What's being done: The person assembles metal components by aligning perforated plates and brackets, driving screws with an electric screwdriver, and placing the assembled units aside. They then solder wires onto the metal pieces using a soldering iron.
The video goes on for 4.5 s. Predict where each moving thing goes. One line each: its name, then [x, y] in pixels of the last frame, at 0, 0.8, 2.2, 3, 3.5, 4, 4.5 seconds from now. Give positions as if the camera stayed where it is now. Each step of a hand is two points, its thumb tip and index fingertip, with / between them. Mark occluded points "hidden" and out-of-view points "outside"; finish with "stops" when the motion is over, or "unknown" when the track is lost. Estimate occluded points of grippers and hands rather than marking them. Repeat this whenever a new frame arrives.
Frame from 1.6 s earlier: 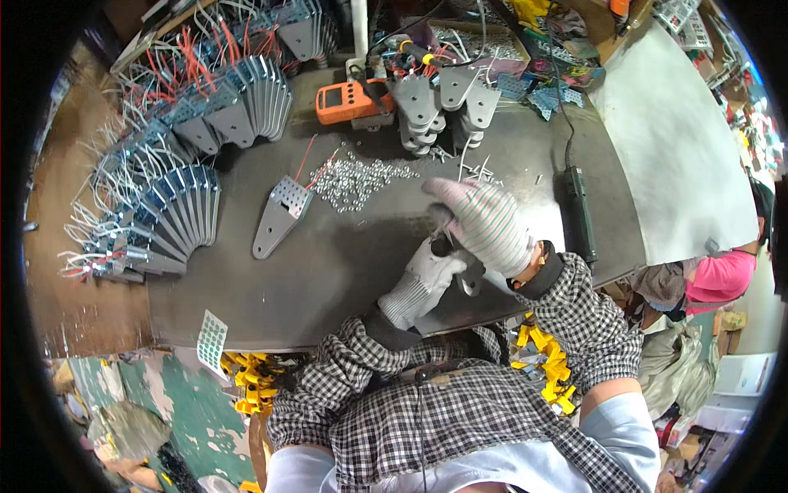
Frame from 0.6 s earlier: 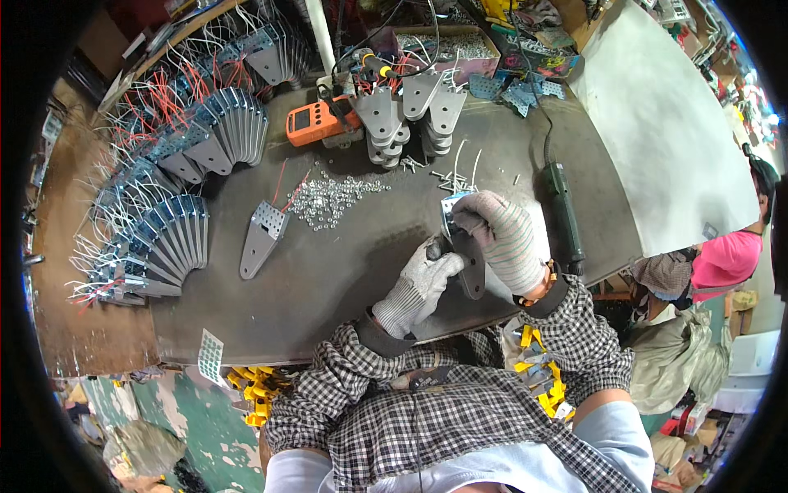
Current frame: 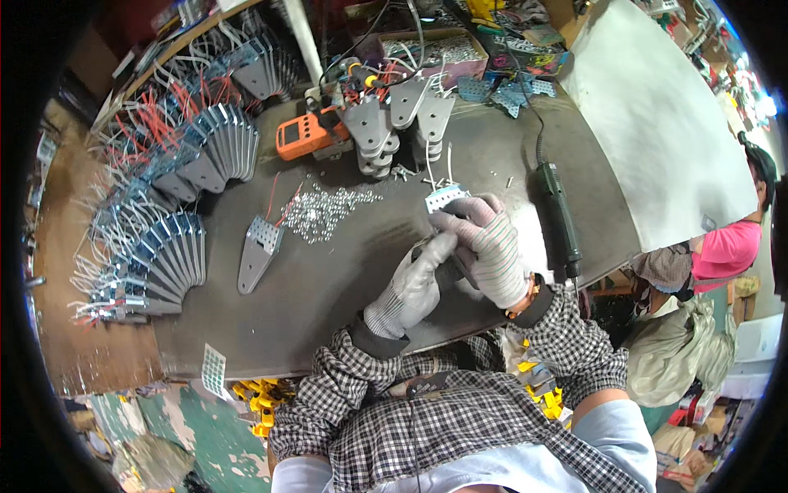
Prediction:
gray tapered metal bracket with white wires: [453, 232] [569, 159] [582, 192] [442, 254] [410, 258] [406, 253] [394, 254]
perforated metal plate: [446, 200] [578, 140] hidden hidden hidden hidden hidden
bunch of blue perforated plates: [507, 92] [507, 89] [456, 125] [457, 145] stops
blue perforated metal plate: hidden hidden hidden [415, 233] [381, 240] [384, 230] [382, 234]
left hand: [444, 234]/[472, 234] [514, 99]/[515, 84] [515, 146]/[514, 140] [406, 228]/[395, 219] [371, 234]/[359, 224] [366, 226]/[360, 214] [373, 220]/[371, 226]
right hand: [452, 246]/[438, 218] [553, 188]/[589, 136] [578, 214]/[606, 159] [449, 288]/[441, 212] [417, 287]/[410, 220] [412, 281]/[404, 213] [396, 288]/[399, 232]

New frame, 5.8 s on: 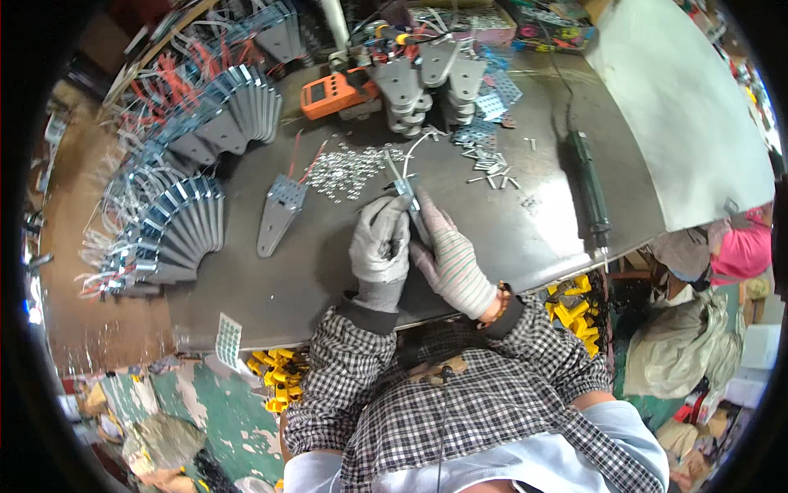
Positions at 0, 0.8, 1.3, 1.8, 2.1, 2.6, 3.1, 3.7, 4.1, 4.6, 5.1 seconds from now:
dark green electric screwdriver: [589, 187] [531, 178] [516, 176] [515, 175] [514, 177] [508, 167] [530, 188] [511, 185] stops
blue perforated metal plate: [405, 194] [406, 196] [404, 198] [404, 196] [402, 201] [401, 201] [418, 238] stops
left hand: [405, 215]/[404, 199] [402, 219]/[405, 203] [402, 227]/[386, 199] [423, 227]/[397, 194] [423, 222]/[405, 218] [392, 193]/[399, 208] [420, 260]/[410, 261] [427, 247]/[407, 201] [342, 201]/[347, 196] [366, 207]/[368, 212] [402, 231]/[398, 221]
right hand: [425, 247]/[425, 192] [554, 155]/[541, 142] [535, 150]/[527, 145] [532, 151]/[524, 145] [533, 153]/[524, 147] [535, 147]/[516, 129] [554, 169]/[539, 153] [527, 161]/[515, 151] stops

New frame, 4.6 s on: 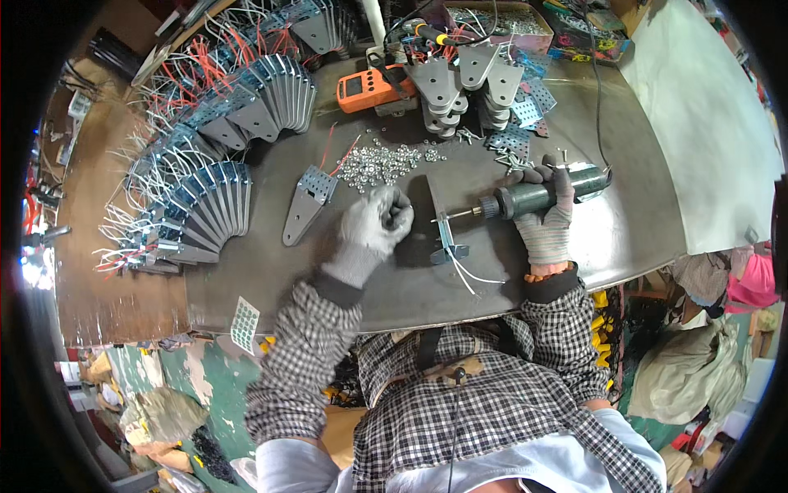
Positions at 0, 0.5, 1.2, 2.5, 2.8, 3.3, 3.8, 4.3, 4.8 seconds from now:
gray tapered metal bracket with white wires: [441, 222] [441, 222] [439, 221] [436, 239] [304, 178] [277, 204] [267, 207] stops
gray tapered metal bracket with red wires: [436, 84] [436, 84] [436, 84] [436, 84] [436, 84] [436, 84] [436, 84] [426, 100] [476, 222]
assembled gray bracket with red wires and perforated plate: [308, 205] [308, 205] [308, 205] [308, 205] [308, 205] [284, 212] hidden hidden hidden
dark green electric screwdriver: [542, 195] [542, 197] [544, 194] [626, 180] [627, 205] stops
left hand: [400, 203]/[401, 208] [432, 230]/[430, 220] [429, 210]/[430, 221] [409, 246]/[454, 213] [315, 199]/[283, 158] [293, 231]/[261, 208] [407, 125]/[382, 101] [415, 101]/[438, 106] [468, 218]/[471, 189]
right hand: [562, 173]/[550, 159] [562, 175]/[551, 163] [564, 176]/[554, 163] [621, 201]/[636, 184] [595, 182]/[608, 158] [538, 186]/[541, 159] [535, 193]/[539, 166] [548, 142]/[559, 117] [507, 190]/[509, 170]

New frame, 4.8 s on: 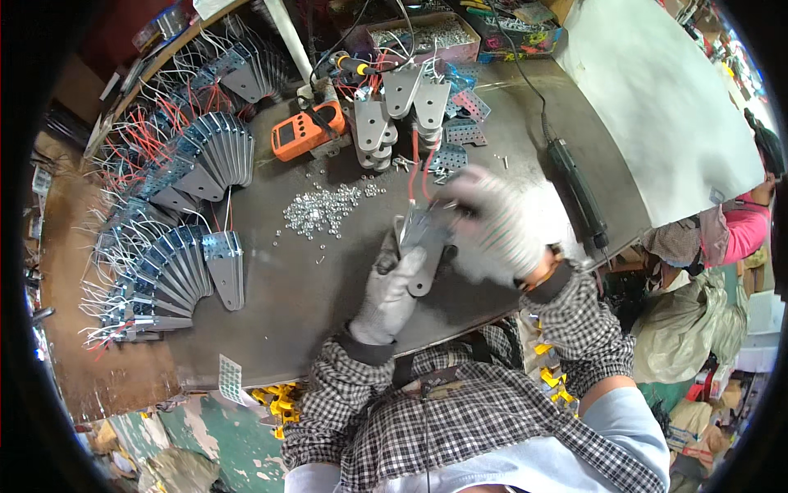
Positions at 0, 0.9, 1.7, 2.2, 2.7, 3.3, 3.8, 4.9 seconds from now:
gray tapered metal bracket with red wires: [424, 250] [387, 254] [382, 253] [382, 255] [390, 252] [403, 254] [427, 253] [452, 233]
perforated metal plate: [427, 224] [378, 229] [374, 233] [367, 228] [376, 226] [389, 219] [412, 210] [437, 204]
left hand: [414, 249]/[414, 219] [377, 246]/[384, 235] [384, 246]/[380, 230] [375, 244]/[378, 231] [382, 247]/[379, 234] [391, 244]/[399, 235] [420, 252]/[432, 239] [405, 207]/[401, 200]
right hand: [447, 215]/[446, 195] [426, 219]/[418, 207] [411, 230]/[405, 216] [410, 241]/[398, 226] [411, 237]/[405, 223] [388, 232]/[392, 221] [416, 237]/[410, 222] [465, 266]/[451, 195]

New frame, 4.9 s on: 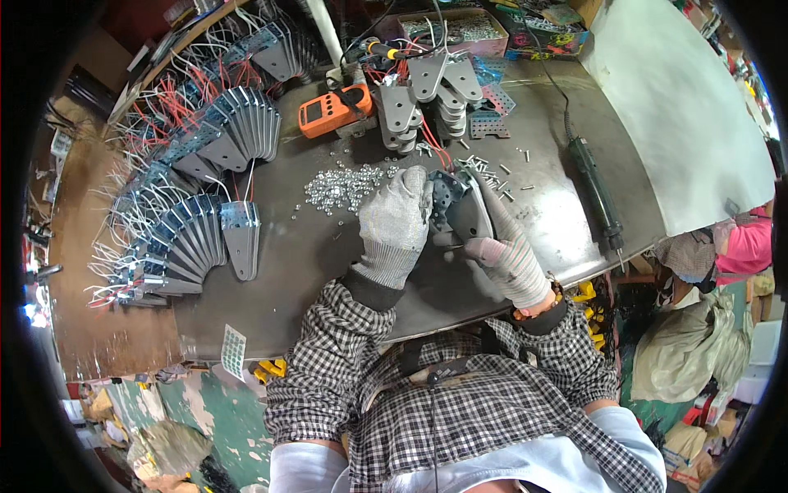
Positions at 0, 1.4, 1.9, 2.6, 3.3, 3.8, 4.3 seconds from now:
gray tapered metal bracket with red wires: [468, 214] [418, 224] [415, 225] [410, 238] stops
dark green electric screwdriver: [596, 192] [596, 192] [596, 192] [583, 172] [517, 190] [512, 189] [511, 189]
perforated metal plate: [456, 185] [412, 203] [408, 205] [399, 207] [406, 208] stops
left hand: [424, 188]/[420, 180] [295, 213]/[294, 212] [377, 225]/[378, 217] [395, 232]/[396, 214] [399, 231]/[402, 212] [387, 234]/[382, 208] [399, 234]/[391, 217]
right hand: [479, 245]/[469, 179] [428, 258]/[427, 206] [426, 258]/[423, 204] [561, 199]/[580, 174] [539, 165]/[530, 155] [529, 163]/[524, 165] [530, 164]/[522, 158]

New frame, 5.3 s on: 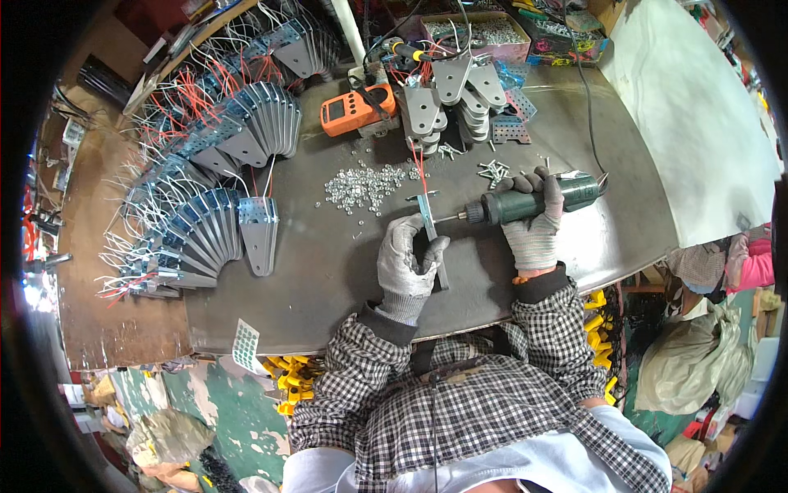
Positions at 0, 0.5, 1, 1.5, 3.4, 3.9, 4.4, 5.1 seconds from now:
dark green electric screwdriver: [532, 201] [533, 195] [532, 195] [535, 196] [533, 196] [528, 198] [552, 207] [535, 205]
orange electronic device: [358, 108] [358, 108] [358, 108] [381, 105] [368, 110] [357, 111] stops
perforated metal plate: [426, 211] [428, 212] [434, 212] [434, 212] [434, 212] [434, 212] [446, 244] [448, 243]
left hand: [443, 239]/[421, 219] [441, 232]/[430, 238] [410, 186]/[399, 196] [356, 68]/[359, 58] [353, 69]/[340, 53] [408, 196]/[416, 233] [433, 267]/[424, 267] [435, 248]/[423, 212]
right hand: [556, 181]/[544, 171] [553, 177]/[548, 176] [556, 173]/[545, 159] [550, 175]/[538, 163] [547, 178]/[536, 164] [553, 173]/[541, 163] [581, 186]/[569, 171] [558, 183]/[548, 175]

